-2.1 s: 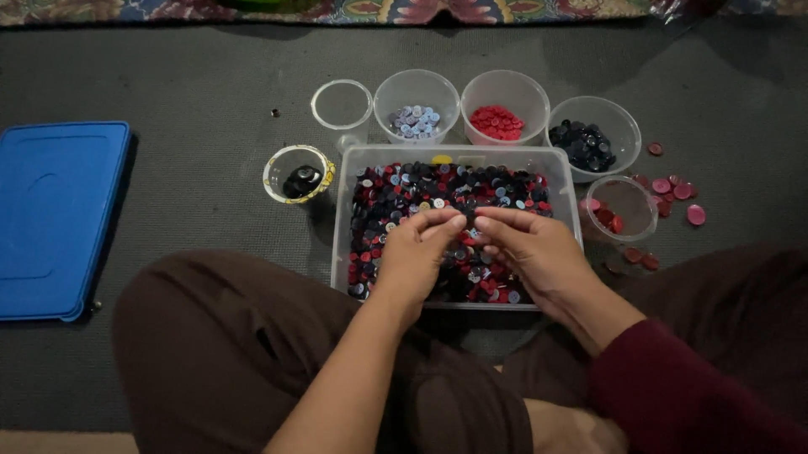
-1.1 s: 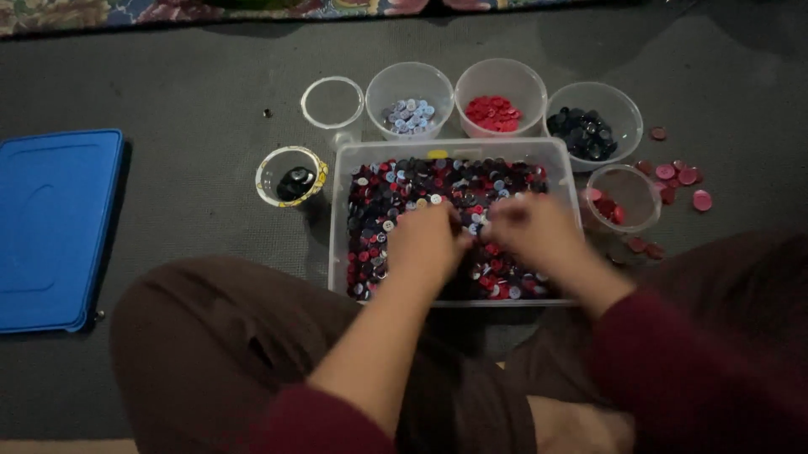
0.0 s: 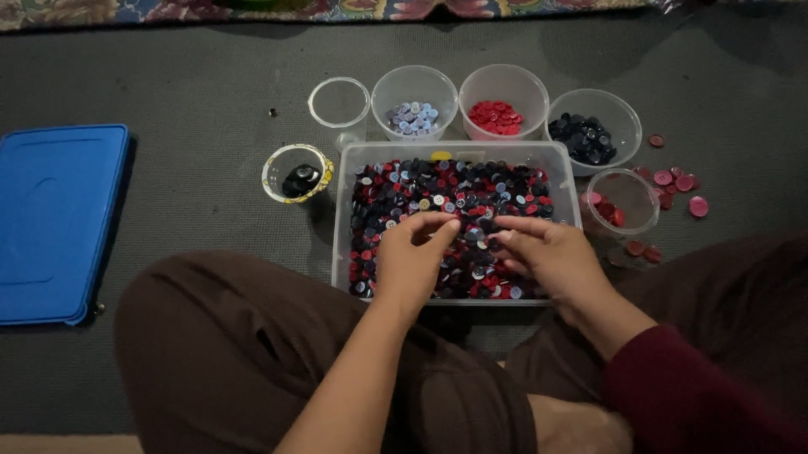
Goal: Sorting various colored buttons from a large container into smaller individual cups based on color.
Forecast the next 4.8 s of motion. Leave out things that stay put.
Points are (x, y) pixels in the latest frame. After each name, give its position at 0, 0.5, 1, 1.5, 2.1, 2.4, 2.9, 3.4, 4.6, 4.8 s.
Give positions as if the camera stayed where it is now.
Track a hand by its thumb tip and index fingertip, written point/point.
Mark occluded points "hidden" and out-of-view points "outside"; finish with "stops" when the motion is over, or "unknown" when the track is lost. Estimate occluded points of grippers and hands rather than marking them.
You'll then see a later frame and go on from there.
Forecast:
small red button: (454, 221) (470, 206) hidden hidden hidden hidden hidden hidden hidden hidden
black button: hidden hidden hidden (494, 221) (501, 222) (513, 202) hidden hidden hidden hidden
left hand: (455, 228)/(455, 222) (471, 209)/(470, 210) (464, 255)/(460, 249) (454, 226)/(453, 215) (453, 236)/(453, 225) (454, 248)/(460, 239) (484, 229)/(473, 217) (497, 227)/(485, 217) (466, 239)/(469, 231) (464, 235)/(463, 225)
right hand: (506, 234)/(498, 221) (523, 199)/(521, 173) (493, 247)/(489, 231) (500, 222)/(503, 209) (501, 228)/(510, 212) (514, 205)/(521, 196) (499, 209)/(494, 192) (553, 180)/(556, 164) (492, 253)/(495, 233) (502, 245)/(503, 228)

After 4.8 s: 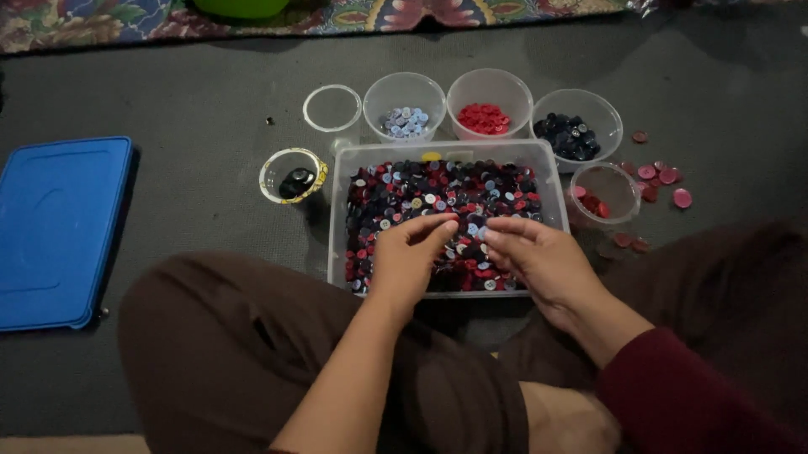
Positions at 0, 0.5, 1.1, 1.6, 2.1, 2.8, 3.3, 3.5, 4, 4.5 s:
small red button: (454, 219) (449, 220) (463, 239) (478, 114) hidden hidden hidden hidden hidden hidden
light blue button: hidden hidden hidden hidden (477, 254) (485, 220) (487, 222) (477, 244) (497, 157) (499, 145)
left hand: (454, 229)/(454, 220) (450, 229)/(448, 221) (463, 249)/(460, 243) (483, 124)/(472, 120) (468, 254)/(465, 253) (443, 228)/(444, 224) (447, 224)/(444, 218) (448, 225)/(441, 224) (445, 231)/(443, 232) (447, 236)/(440, 234)
right hand: (491, 238)/(493, 222) (505, 228)/(498, 211) (486, 248)/(477, 235) (509, 122)/(500, 92) (486, 265)/(483, 256) (487, 223)/(484, 221) (493, 226)/(489, 220) (484, 250)/(491, 229) (502, 163)/(495, 167) (507, 156)/(503, 152)

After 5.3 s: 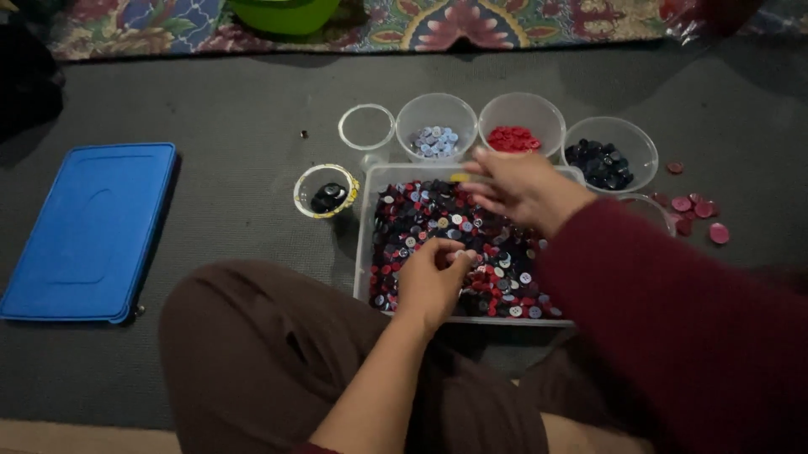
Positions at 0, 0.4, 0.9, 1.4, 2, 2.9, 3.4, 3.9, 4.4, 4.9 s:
small red button: hidden hidden (483, 267) (491, 270) (490, 255) (524, 141) hidden hidden hidden hidden
gray button: hidden hidden (494, 261) (527, 248) (528, 252) (532, 245) (532, 243) (534, 245) hidden hidden
left hand: (470, 259)/(464, 256) (480, 280)/(478, 270) (480, 275)/(478, 271) (489, 279)/(487, 276) (487, 265)/(487, 261) (529, 143)/(512, 142) (533, 255)/(523, 244) (502, 251)/(503, 250) (556, 186)/(540, 184) (482, 275)/(474, 266)
right hand: (484, 152)/(484, 156) (492, 277)/(500, 258) (500, 273)/(498, 264) (532, 252)/(533, 237) (532, 258)/(534, 237) (536, 247)/(531, 241) (539, 242)/(535, 235) (542, 249)/(535, 244) (511, 264)/(517, 254) (495, 137)/(507, 123)

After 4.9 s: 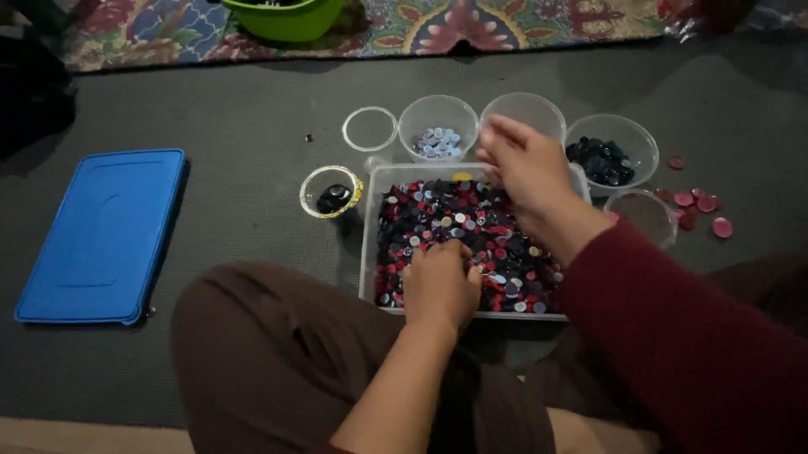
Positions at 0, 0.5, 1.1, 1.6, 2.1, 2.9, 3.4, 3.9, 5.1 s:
light blue button: hidden (481, 274) (496, 240) (493, 238) (500, 233) hidden hidden hidden hidden
small red button: hidden hidden hidden hidden hidden (478, 267) (468, 235) (465, 235) (463, 245)
left hand: (476, 271)/(467, 263) (467, 279)/(465, 272) (473, 249)/(470, 235) (471, 241)/(466, 234) (483, 239)/(476, 241) (472, 276)/(474, 269) (467, 243)/(469, 230) (466, 243)/(463, 235) (464, 254)/(460, 248)
right hand: (483, 134)/(494, 120) (487, 289)/(485, 282) (505, 246)/(499, 239) (504, 246)/(499, 236) (508, 237)/(502, 228) (491, 277)/(488, 273) (502, 245)/(499, 235) (502, 244)/(502, 226) (451, 126)/(465, 110)

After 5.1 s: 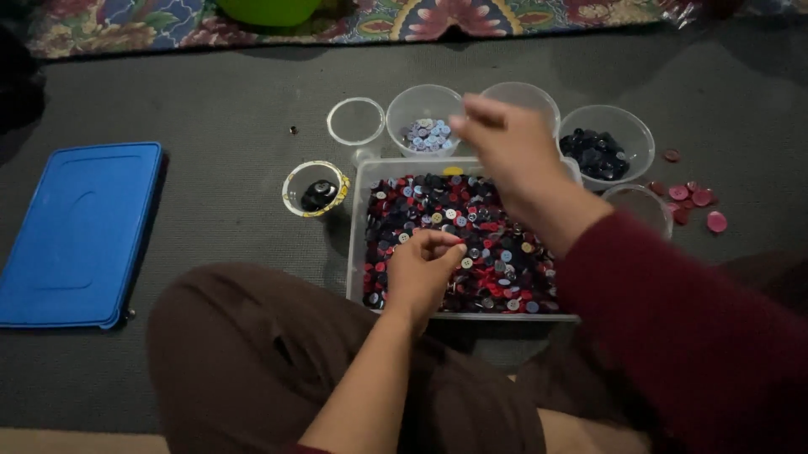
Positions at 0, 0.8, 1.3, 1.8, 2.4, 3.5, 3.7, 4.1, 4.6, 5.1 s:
dark red button: hidden hidden (493, 247) (509, 217) (512, 186) hidden hidden hidden hidden hidden
black button: hidden hidden hidden hidden hidden hidden (494, 254) (505, 240) (508, 241) hidden
left hand: (463, 252)/(459, 245) (468, 251)/(461, 235) (453, 243)/(454, 237) (453, 227)/(449, 220) (456, 233)/(449, 229) (472, 279)/(469, 274) (466, 261)/(469, 254) (466, 249)/(466, 242) (466, 250)/(468, 241) (471, 264)/(469, 261)
right hand: (450, 118)/(465, 100) (481, 288)/(477, 260) (494, 255)/(492, 248) (522, 216)/(513, 219) (507, 187)/(511, 186) (494, 278)/(490, 269) (497, 265)/(494, 254) (510, 250)/(508, 236) (508, 247)/(507, 243) (590, 134)/(625, 137)

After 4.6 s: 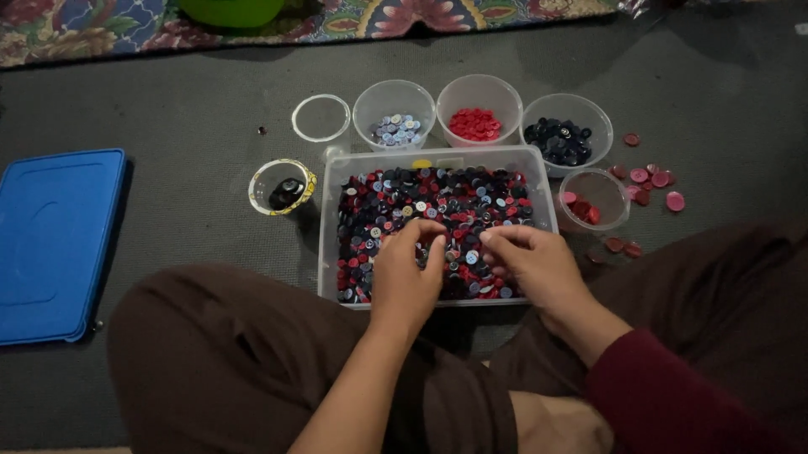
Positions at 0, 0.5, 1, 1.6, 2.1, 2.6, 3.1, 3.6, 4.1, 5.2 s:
dark glossy button: hidden hidden hidden hidden hidden hidden (474, 259) (493, 236) (506, 235) hidden
left hand: (441, 242)/(443, 234) (447, 256)/(445, 254) (446, 242)/(438, 231) (447, 239)/(444, 234) (438, 261)/(428, 226) (439, 268)/(439, 263) (445, 268)/(443, 266) (442, 258)/(439, 256) (438, 238)/(435, 230) (462, 264)/(460, 254)
right hand: (482, 239)/(482, 235) (555, 127)/(589, 130) (455, 231)/(454, 220) (434, 237)/(437, 219) (546, 151)/(558, 133) (456, 282)/(452, 258) (482, 268)/(474, 259) (494, 250)/(488, 237) (501, 243)/(502, 229) (491, 265)/(483, 228)

